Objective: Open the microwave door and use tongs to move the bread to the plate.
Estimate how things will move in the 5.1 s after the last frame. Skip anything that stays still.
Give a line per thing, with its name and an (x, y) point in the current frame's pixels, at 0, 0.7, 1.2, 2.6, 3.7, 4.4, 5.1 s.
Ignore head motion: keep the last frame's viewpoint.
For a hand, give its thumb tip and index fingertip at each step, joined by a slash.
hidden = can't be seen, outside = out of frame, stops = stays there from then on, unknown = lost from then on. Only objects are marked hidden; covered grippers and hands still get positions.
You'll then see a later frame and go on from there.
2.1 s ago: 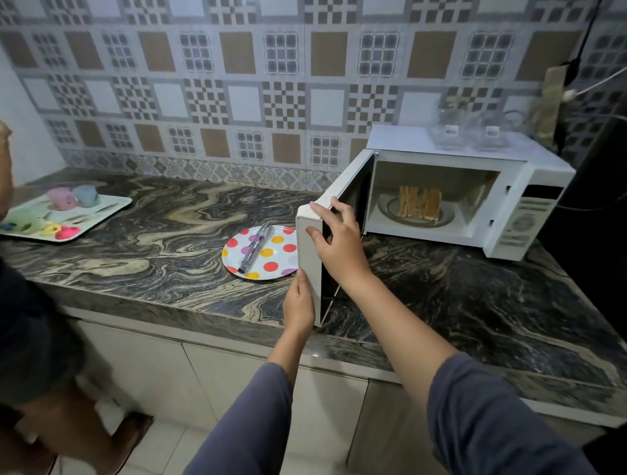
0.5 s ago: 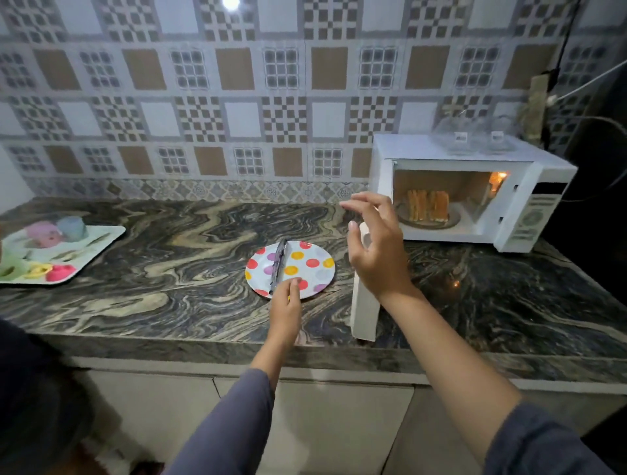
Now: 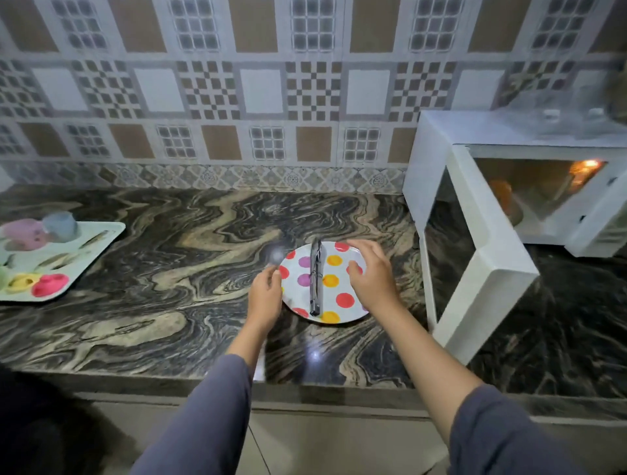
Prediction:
polka-dot plate: (325, 282) (330, 298) (320, 333) outside (525, 298) (520, 298) (531, 297)
metal tongs: (316, 277) (314, 285) (298, 327) outside (520, 287) (511, 289) (512, 286)
left hand: (277, 271)/(278, 267) (282, 278)/(280, 273) (260, 314)/(255, 295) outside (487, 279)/(498, 270) (479, 280)/(468, 267) (475, 287)/(466, 272)
right hand: (354, 261)/(348, 243) (377, 284)/(377, 275) (378, 326)/(379, 309) outside (589, 288)/(580, 287) (580, 286)/(576, 288) (507, 283)/(512, 278)

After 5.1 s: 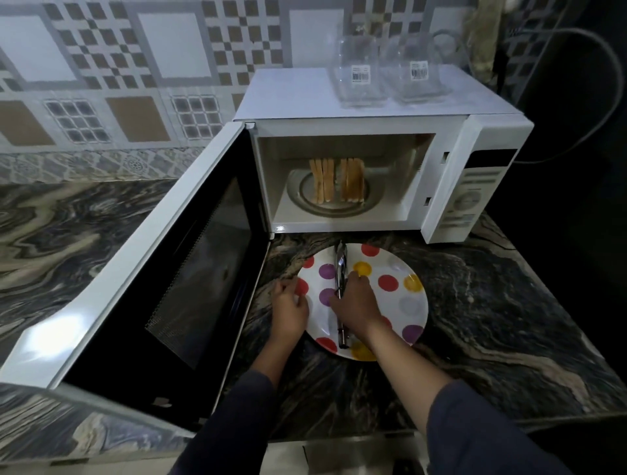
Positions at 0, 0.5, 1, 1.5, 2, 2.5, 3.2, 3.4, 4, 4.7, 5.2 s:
metal tongs: (341, 292) (329, 250) (347, 244) (341, 249) (379, 219) (362, 200) (358, 192) (357, 191) (382, 214) (414, 314) (424, 297)
stack of bread slices: (352, 180) (352, 180) (352, 180) (352, 180) (352, 180) (352, 180) (357, 177) (355, 176) (379, 188) (410, 287) (412, 287)
left hand: (299, 296)/(296, 277) (318, 234)/(328, 237) (326, 218)/(334, 216) (327, 225)/(338, 230) (286, 284)/(287, 267) (296, 279)/(283, 260) (293, 284)/(283, 273) (293, 285)/(284, 274) (293, 278)/(282, 261) (293, 290)/(282, 271) (292, 293)/(283, 272)
right hand: (331, 290)/(345, 280) (337, 276)/(338, 261) (382, 298)/(371, 285) (351, 274)/(350, 280) (373, 231)/(393, 232) (359, 215)/(376, 216) (363, 205)/(371, 207) (360, 205)/(369, 207) (378, 229)/(391, 225) (413, 336)/(430, 337) (415, 320)/(456, 305)

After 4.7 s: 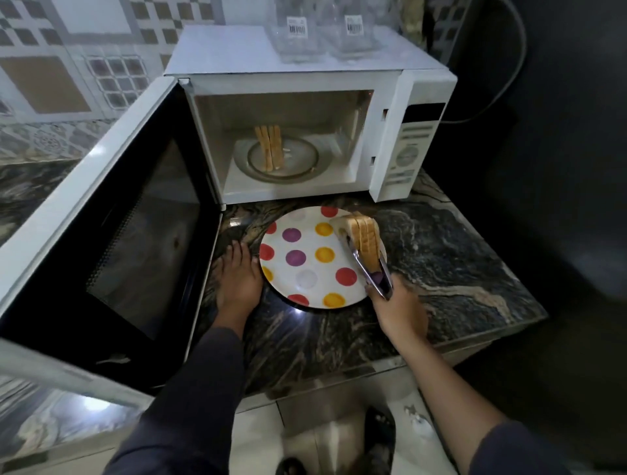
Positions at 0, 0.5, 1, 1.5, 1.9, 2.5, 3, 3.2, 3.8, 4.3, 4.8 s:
metal tongs: (368, 264) (375, 246) (296, 182) (275, 157) (279, 154) (319, 228) (342, 266) (344, 270) (360, 310) (406, 355) (405, 355)
stack of bread slices: (269, 148) (269, 148) (269, 148) (272, 146) (278, 143) (314, 203) (336, 241) stops
left hand: (251, 257)/(239, 241) (250, 260)/(239, 242) (250, 258)/(238, 240) (252, 255)/(241, 238) (251, 256)/(241, 240) (249, 257)/(238, 241) (249, 261)/(237, 242) (249, 263)/(237, 244) (279, 301)/(273, 298) (387, 346)/(399, 334) (385, 334)/(384, 325)
right hand: (368, 283)/(384, 283) (369, 267)/(403, 250) (290, 203)/(317, 196) (274, 173)/(286, 166) (277, 170)/(291, 167) (315, 243)/(333, 230) (341, 283)/(361, 276) (343, 289)/(364, 280) (358, 334)/(386, 317) (425, 405)/(425, 373) (437, 399)/(435, 388)

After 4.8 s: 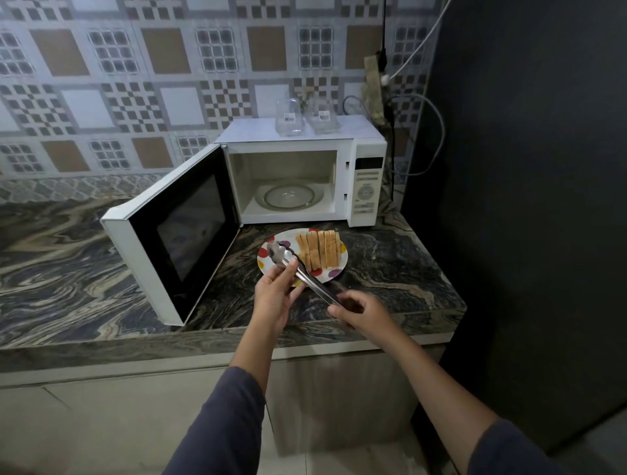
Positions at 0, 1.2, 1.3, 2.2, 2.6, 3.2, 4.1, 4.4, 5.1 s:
metal tongs: (309, 279) (313, 280) (311, 283) (269, 243) (285, 257) (288, 259) (290, 255) (290, 255) (295, 258)
left hand: (296, 263)/(299, 262) (298, 259)/(303, 255) (298, 263)/(303, 259) (255, 218)/(262, 222) (261, 255)/(257, 248) (260, 259)/(256, 249) (262, 260)/(259, 251) (260, 262)/(262, 249) (259, 258)/(260, 257)
right hand: (326, 307)/(329, 304) (314, 292)/(312, 276) (311, 295)/(308, 287) (267, 247)/(268, 246) (286, 261)/(289, 264) (286, 250)/(288, 250) (298, 225)/(296, 223) (350, 236)/(350, 232) (348, 249)/(346, 250)

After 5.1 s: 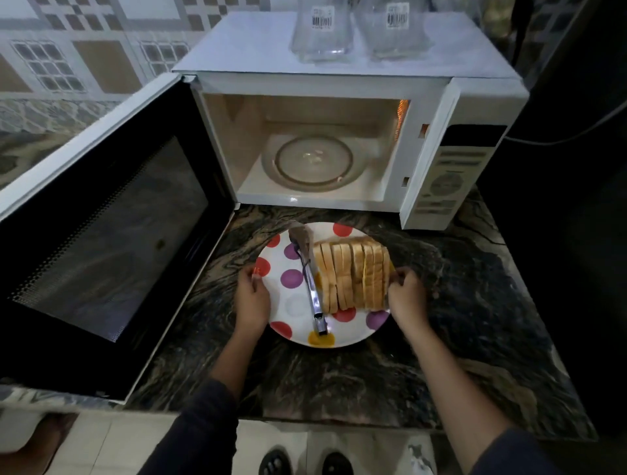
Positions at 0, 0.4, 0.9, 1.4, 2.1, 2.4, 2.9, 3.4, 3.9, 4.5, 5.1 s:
polka-dot plate: (325, 284) (323, 293) (280, 393) outside outside outside (52, 253) (113, 244) (113, 248) (111, 246) (107, 236)
metal tongs: (310, 279) (308, 286) (261, 387) outside outside outside (32, 245) (95, 232) (97, 236) (94, 236) (93, 212)
stack of bread slices: (372, 275) (375, 284) (348, 397) outside outside outside (54, 240) (119, 235) (116, 242) (110, 243) (109, 241)
stack of bread slices: (335, 277) (335, 286) (298, 389) outside outside outside (33, 243) (97, 233) (94, 238) (86, 239) (75, 237)
left hand: (256, 276)/(258, 268) (249, 286)/(249, 270) (172, 404)/(177, 373) outside outside outside outside (29, 220)/(48, 213) (29, 228)/(43, 213) (25, 242)/(37, 219) outside
right hand: (395, 274)/(391, 271) (398, 274)/(391, 260) (379, 367)/(370, 340) outside outside outside (85, 231)/(91, 220) (142, 235)/(150, 231) (139, 239)/(150, 236) (127, 258)/(140, 244) outside

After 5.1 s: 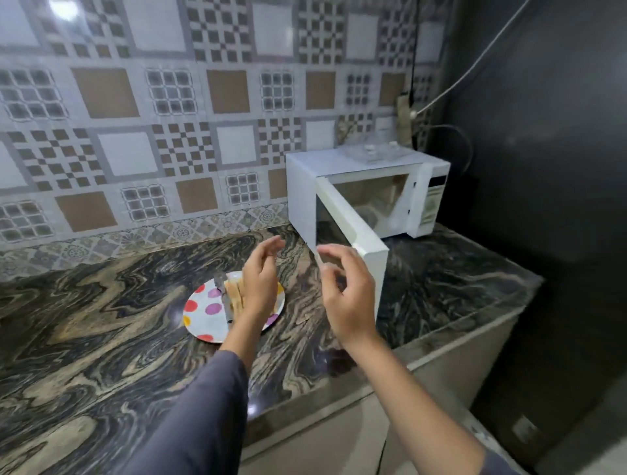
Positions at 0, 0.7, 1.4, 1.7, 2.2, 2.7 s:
white microwave door: (345, 240) (359, 251) (369, 223) (359, 219) (356, 217) (349, 219)
left hand: (272, 254)/(282, 238) (392, 218)/(397, 211) (424, 184)/(422, 177) (413, 181)/(410, 170) (410, 183)/(406, 167) (426, 200)/(429, 210)
right hand: (326, 262)/(317, 245) (416, 247)/(415, 233) (455, 187)/(453, 178) (438, 180)/(436, 170) (431, 178)/(433, 160) (436, 173)/(431, 163)

